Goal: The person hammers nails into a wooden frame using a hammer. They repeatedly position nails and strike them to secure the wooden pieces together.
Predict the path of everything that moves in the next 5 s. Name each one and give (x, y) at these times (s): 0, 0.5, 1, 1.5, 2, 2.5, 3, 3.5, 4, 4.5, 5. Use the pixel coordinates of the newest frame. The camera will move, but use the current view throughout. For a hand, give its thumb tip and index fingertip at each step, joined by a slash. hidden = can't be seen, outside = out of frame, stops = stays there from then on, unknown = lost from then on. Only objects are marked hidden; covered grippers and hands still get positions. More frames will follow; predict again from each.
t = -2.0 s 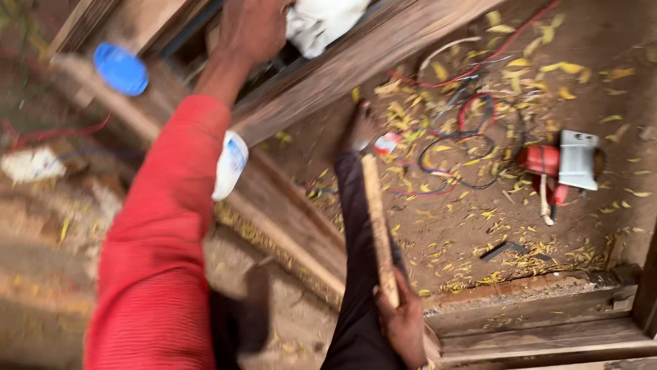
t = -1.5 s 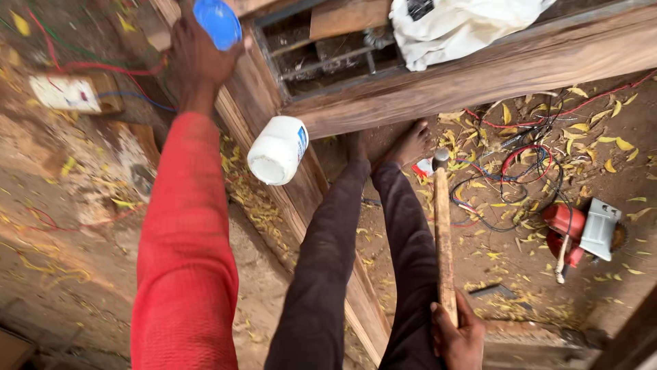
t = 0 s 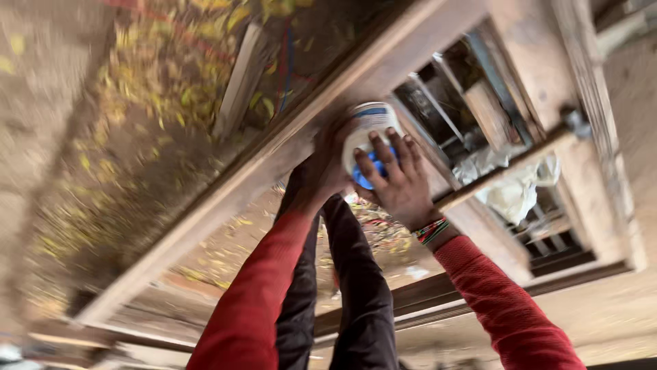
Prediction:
blue plastic lid: (376, 164) (392, 304) outside outside outside outside outside outside outside (278, 325) (294, 280)
white plastic glue jar: (371, 139) (382, 282) outside outside outside outside outside outside outside (294, 315) (302, 269)
left hand: (371, 168)/(352, 120) (386, 289)/(375, 237) outside outside outside outside outside outside outside (300, 329)/(266, 301) unknown
right hand: (347, 180)/(356, 145) (382, 303)/(373, 274) outside outside outside outside outside outside outside (298, 364)/(275, 335) (580, 163)/(579, 179)

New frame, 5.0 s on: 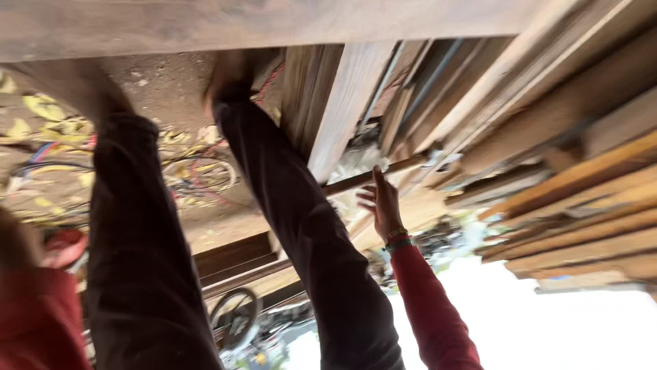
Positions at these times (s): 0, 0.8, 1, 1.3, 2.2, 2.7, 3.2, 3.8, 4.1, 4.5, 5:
wooden-handled hammer: (382, 174) (382, 174) (382, 174) (382, 174) (382, 174) (382, 174) (382, 174) (339, 161) (360, 183) (421, 198) (464, 183)
bunch of metal nails: hidden hidden hidden hidden (323, 221) (356, 211) hidden hidden hidden hidden hidden
right hand: (379, 175)/(367, 185) (306, 164)/(309, 164) (299, 164)/(309, 163) (301, 167)/(307, 163) (324, 223)/(320, 218) (338, 234)/(336, 229) (349, 228)/(361, 217) (325, 151)/(320, 156) (348, 178)/(346, 180) (410, 201)/(411, 195) (456, 186)/(458, 172)

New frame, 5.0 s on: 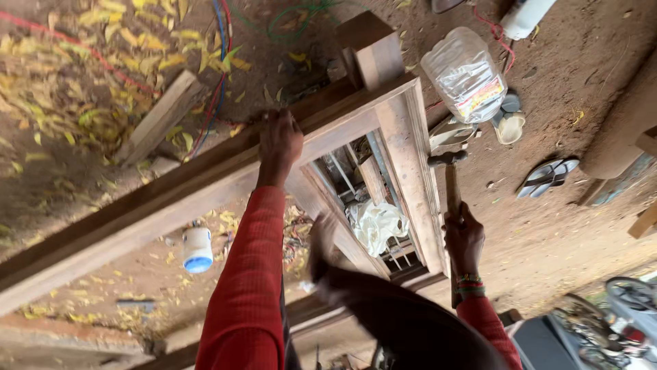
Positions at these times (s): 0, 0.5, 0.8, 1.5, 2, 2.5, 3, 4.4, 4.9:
wooden-handled hammer: (454, 211) (463, 196) (461, 187) (402, 104) (405, 104) (407, 117) (406, 98) (479, 71) (435, 95)
left hand: (292, 120)/(288, 119) (295, 123)/(295, 120) (336, 104)/(336, 103) (343, 99)/(346, 94) (346, 103)/(352, 97) (346, 104)/(353, 97) (343, 108)/(351, 97) (331, 112)/(317, 124) (308, 133)/(299, 149)
right hand: (445, 214)/(452, 201) (354, 101)/(356, 104) (361, 101)/(356, 104) (408, 127)/(419, 119) (406, 126)/(419, 121) (408, 129)/(416, 118) (410, 126)/(416, 124) (462, 104)/(468, 97) (411, 125)/(438, 108)

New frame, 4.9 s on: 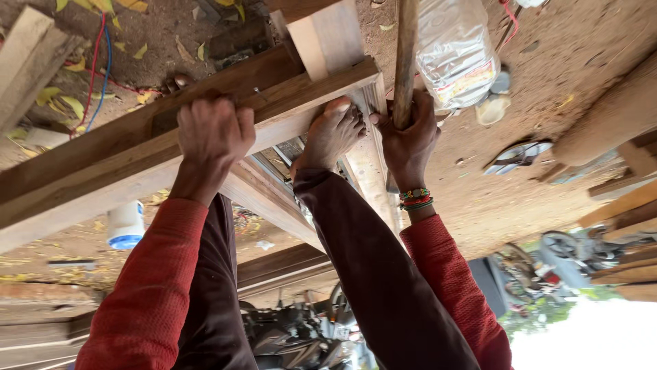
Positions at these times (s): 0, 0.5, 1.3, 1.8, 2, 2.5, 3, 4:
wooden-handled hammer: (403, 77) (399, 90) (401, 83) (398, 99) (400, 86) (409, 95) (343, 113) (340, 130)
left hand: (237, 108)/(228, 128) (226, 101)/(219, 115) (230, 100)/(227, 103) (229, 99)/(227, 103) (234, 95)/(228, 100) (254, 96)/(239, 84) (272, 85)/(261, 96) (279, 93)/(269, 103)
right hand: (369, 114)/(404, 97) (366, 111)/(401, 93) (365, 111)/(396, 89) (359, 110)/(395, 93) (373, 109)/(397, 95) (398, 144)/(408, 132) (350, 157)/(365, 151) (351, 152)/(369, 143)

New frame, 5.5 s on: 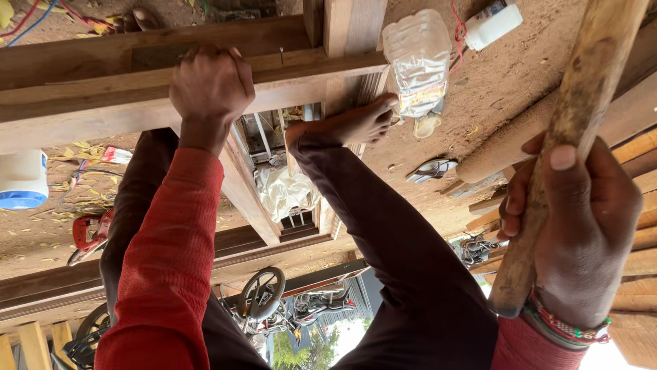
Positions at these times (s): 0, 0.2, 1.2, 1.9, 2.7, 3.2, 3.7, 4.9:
wooden-handled hammer: (580, 103) (569, 103) (573, 61) outside (378, 62) (399, 67) (388, 72) (389, 76)
left hand: (230, 49)/(226, 75) (227, 49)/(226, 72) (249, 46)/(244, 74) (246, 52)/(240, 75) (251, 60)/(245, 80) (247, 60)/(240, 81) (255, 59)/(248, 81) (254, 59)/(247, 84)
right hand: (563, 144)/(527, 153) (542, 147)/(515, 150) (524, 131)/(531, 124) (527, 72)/(529, 74) (391, 104)/(407, 109) (398, 118)/(409, 124) (397, 121)/(413, 126) (407, 107)/(422, 116)

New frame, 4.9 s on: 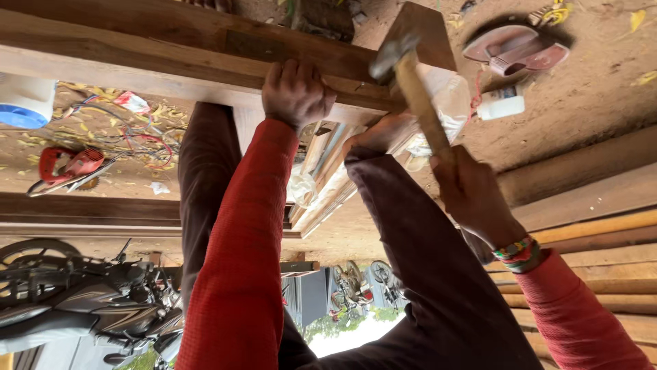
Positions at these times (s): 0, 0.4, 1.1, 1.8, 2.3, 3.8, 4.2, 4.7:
wooden-handled hammer: (433, 134) (417, 142) (521, 122) (495, 178) (379, 197) (392, 169) (403, 155) (479, 173)
left hand: (320, 76)/(306, 92) (323, 76)/(307, 90) (321, 76)/(305, 90) (308, 64)/(298, 76) (298, 51)/(285, 50) (303, 66)/(290, 47) (307, 75)/(293, 57) (294, 69)/(282, 54)
right hand: (441, 162)/(447, 171) (422, 159)/(429, 162) (444, 159)/(443, 162) (461, 201)/(453, 207) (364, 204)/(360, 207) (381, 191)/(381, 193) (397, 174)/(398, 185) (469, 183)/(451, 189)

